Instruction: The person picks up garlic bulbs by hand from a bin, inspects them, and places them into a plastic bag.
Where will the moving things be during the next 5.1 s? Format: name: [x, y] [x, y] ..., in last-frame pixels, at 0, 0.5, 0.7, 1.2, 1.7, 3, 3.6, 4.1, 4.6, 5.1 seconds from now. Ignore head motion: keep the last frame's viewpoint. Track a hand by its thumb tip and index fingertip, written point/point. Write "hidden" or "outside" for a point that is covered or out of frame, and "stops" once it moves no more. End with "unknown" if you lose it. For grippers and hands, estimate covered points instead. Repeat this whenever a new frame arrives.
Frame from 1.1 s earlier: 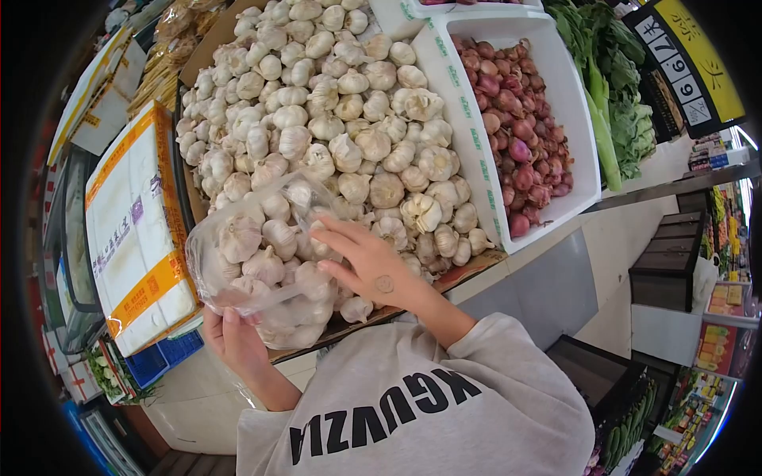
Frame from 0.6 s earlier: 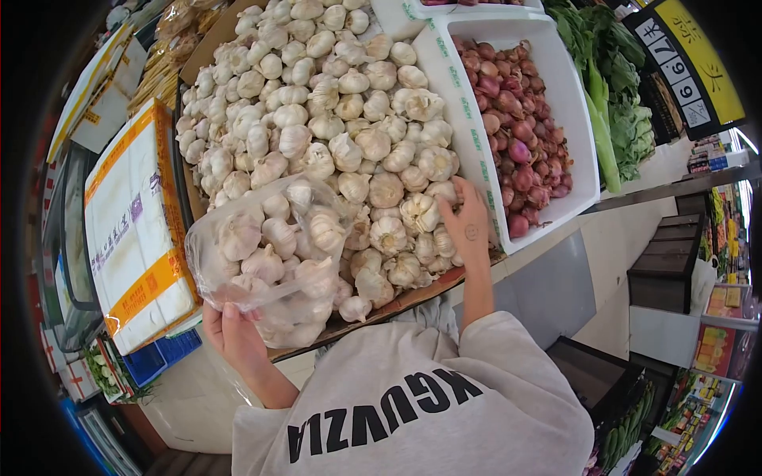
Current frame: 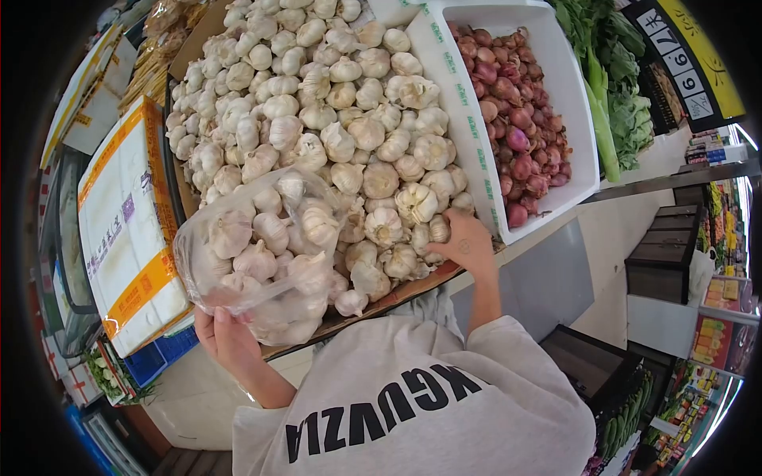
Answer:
clear plastic bag of garlic: [258, 253] [257, 255] [256, 257] [260, 255] [264, 253] [258, 261] [257, 266] [274, 282] [292, 309] [359, 294]
large garlic bulb: [442, 228] [421, 225] [368, 201] [289, 208] [313, 207] [313, 207] [313, 207] [313, 207] [313, 207] hidden
white garlic bulb: hidden hidden hidden hidden [460, 238] [378, 201] [282, 246] [298, 246] hidden hidden
left hand: [214, 310]/[218, 298] [215, 309]/[220, 300] [218, 309]/[222, 299] [220, 309]/[220, 295] [212, 313]/[209, 291] [220, 313]/[219, 300] [226, 311]/[230, 301] [266, 332]/[245, 303] [321, 271]/[298, 226] [436, 240]/[439, 232]
right hand: [436, 243]/[449, 221] [425, 236]/[417, 205] [367, 219]/[370, 177] [310, 237]/[301, 204] [460, 245]/[468, 227] [408, 192]/[382, 178] [304, 252]/[294, 227] [336, 253]/[326, 234] [453, 266]/[450, 250] [482, 331]/[484, 322]

